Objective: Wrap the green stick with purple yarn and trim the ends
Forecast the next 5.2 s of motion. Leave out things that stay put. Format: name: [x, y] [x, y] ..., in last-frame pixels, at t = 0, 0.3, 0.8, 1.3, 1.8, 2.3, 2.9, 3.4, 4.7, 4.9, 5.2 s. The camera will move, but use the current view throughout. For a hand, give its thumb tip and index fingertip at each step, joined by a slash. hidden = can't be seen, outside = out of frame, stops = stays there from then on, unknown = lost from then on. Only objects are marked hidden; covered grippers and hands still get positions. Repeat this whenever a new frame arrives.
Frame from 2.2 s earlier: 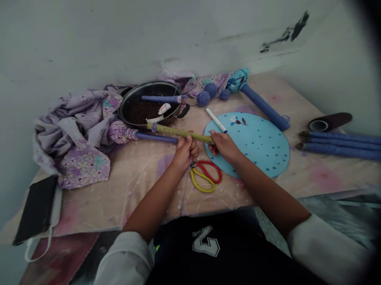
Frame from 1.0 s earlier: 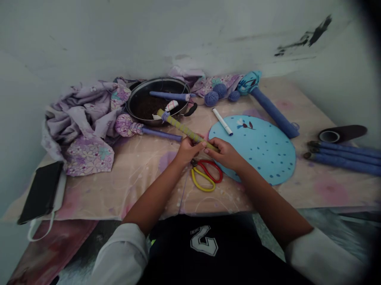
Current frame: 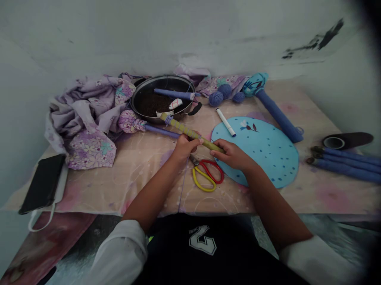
green stick with purple yarn tied on: [193, 135] [193, 135] [193, 136] [195, 136] [199, 136] [205, 138] [206, 140] [213, 158] stops
left hand: [204, 141]/[199, 136] [201, 139]/[196, 135] [198, 139]/[194, 134] [196, 137]/[191, 131] [195, 136]/[190, 130] [194, 136]/[188, 130] [195, 138]/[189, 131] [208, 144]/[206, 142] [207, 138]/[204, 142] [211, 142]/[205, 142] [213, 141]/[207, 143]
right hand: [210, 153]/[212, 151] [210, 153]/[213, 151] [212, 153]/[214, 151] [215, 152]/[218, 151] [219, 151]/[220, 150] [225, 151]/[226, 149] [225, 155]/[227, 153] [205, 144]/[203, 150] [208, 137]/[205, 147] [210, 140]/[206, 146] [209, 135]/[209, 147]

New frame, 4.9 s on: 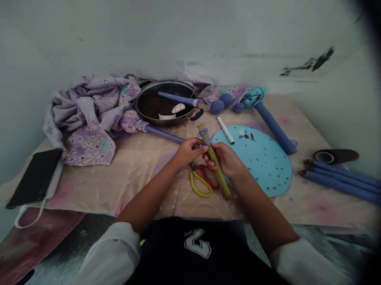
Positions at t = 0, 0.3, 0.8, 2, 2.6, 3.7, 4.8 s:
green stick with purple yarn tied on: [214, 162] [214, 162] [212, 159] [216, 158] [215, 160] [207, 155] [214, 156]
left hand: [211, 148]/[205, 148] [213, 147]/[207, 149] [209, 142]/[204, 146] [206, 143]/[209, 143] [215, 147]/[213, 147] [211, 150]/[200, 152] [206, 151]/[198, 151]
right hand: [210, 145]/[206, 151] [209, 141]/[209, 152] [209, 138]/[205, 150] [207, 142]/[209, 148] [206, 147]/[209, 147] [209, 159]/[210, 157] [217, 163]/[218, 162]

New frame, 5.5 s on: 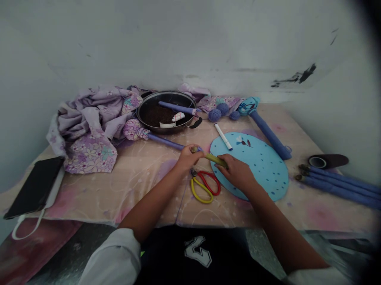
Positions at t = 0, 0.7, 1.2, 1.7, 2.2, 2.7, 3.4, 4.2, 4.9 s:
green stick with purple yarn tied on: [215, 160] [210, 149] [208, 152] [208, 146] [206, 145] [205, 147] [201, 146] [207, 147] [202, 147]
left hand: [205, 152]/[199, 149] [198, 143]/[195, 149] [198, 141]/[194, 149] [196, 140]/[191, 148] [192, 138]/[189, 147] [193, 139]/[188, 150] [192, 139]/[188, 145] [197, 142]/[193, 148] [196, 141]/[191, 151]
right hand: [221, 166]/[220, 161] [220, 157]/[220, 156] [216, 160]/[218, 156] [225, 156]/[230, 156] [228, 155]/[233, 150] [224, 157]/[227, 155] [229, 152]/[224, 152] [226, 156]/[229, 155] [222, 157]/[225, 158]

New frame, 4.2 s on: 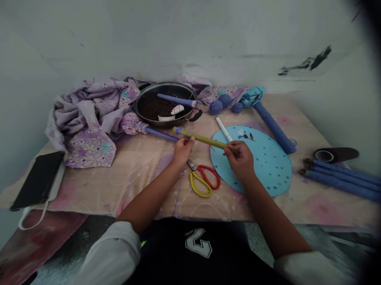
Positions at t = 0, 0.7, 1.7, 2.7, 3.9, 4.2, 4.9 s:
green stick with purple yarn tied on: [207, 140] [201, 140] [198, 140] [193, 143] [197, 146] [195, 143] [196, 142]
left hand: [196, 136]/[191, 142] [195, 135]/[190, 144] [196, 135]/[190, 146] [199, 139]/[192, 142] [202, 142]/[195, 144] [196, 136]/[190, 145] [201, 140]/[197, 141]
right hand: [226, 150]/[229, 149] [222, 151]/[224, 152] [222, 151]/[225, 149] [219, 154]/[223, 146] [232, 143]/[225, 147] [220, 154]/[224, 150] [227, 148]/[229, 144]

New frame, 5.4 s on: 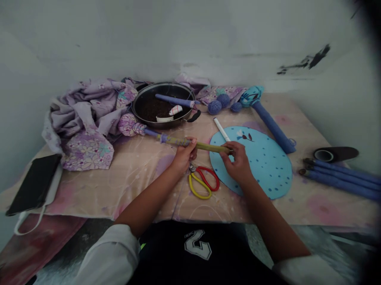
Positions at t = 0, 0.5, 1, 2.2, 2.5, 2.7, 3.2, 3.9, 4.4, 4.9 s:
green stick with purple yarn tied on: [194, 144] [189, 142] [189, 143] [188, 145] [188, 146] [189, 146] [185, 144] stops
left hand: [198, 140]/[195, 141] [195, 138]/[194, 141] [197, 140]/[195, 143] [206, 148]/[201, 146] [205, 148]/[200, 148] [207, 149]/[203, 146] [208, 149]/[201, 147] [206, 147]/[199, 147] [206, 147]/[202, 148] [205, 147]/[200, 145]
right hand: [222, 153]/[225, 144] [217, 155]/[222, 143] [215, 156]/[219, 148] [222, 150]/[221, 149] [223, 150]/[221, 143] [220, 152]/[222, 144] [219, 153]/[219, 150] [210, 160]/[212, 154] [212, 157]/[215, 154] [209, 158]/[209, 157]

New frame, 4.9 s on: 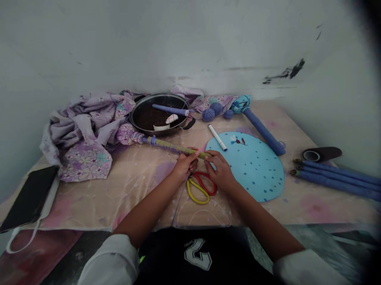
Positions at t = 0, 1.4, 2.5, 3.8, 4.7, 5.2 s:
green stick with purple yarn tied on: [180, 149] [173, 146] [169, 148] [175, 147] [189, 129] [185, 138]
left hand: [201, 153]/[196, 151] [199, 152]/[196, 154] [199, 152]/[197, 155] [202, 153]/[199, 153] [205, 155]/[201, 155] [207, 158]/[201, 156]
right hand: [205, 164]/[205, 162] [201, 165]/[200, 163] [202, 159]/[200, 162] [205, 156]/[203, 155] [205, 158]/[208, 159] [202, 165]/[203, 160]

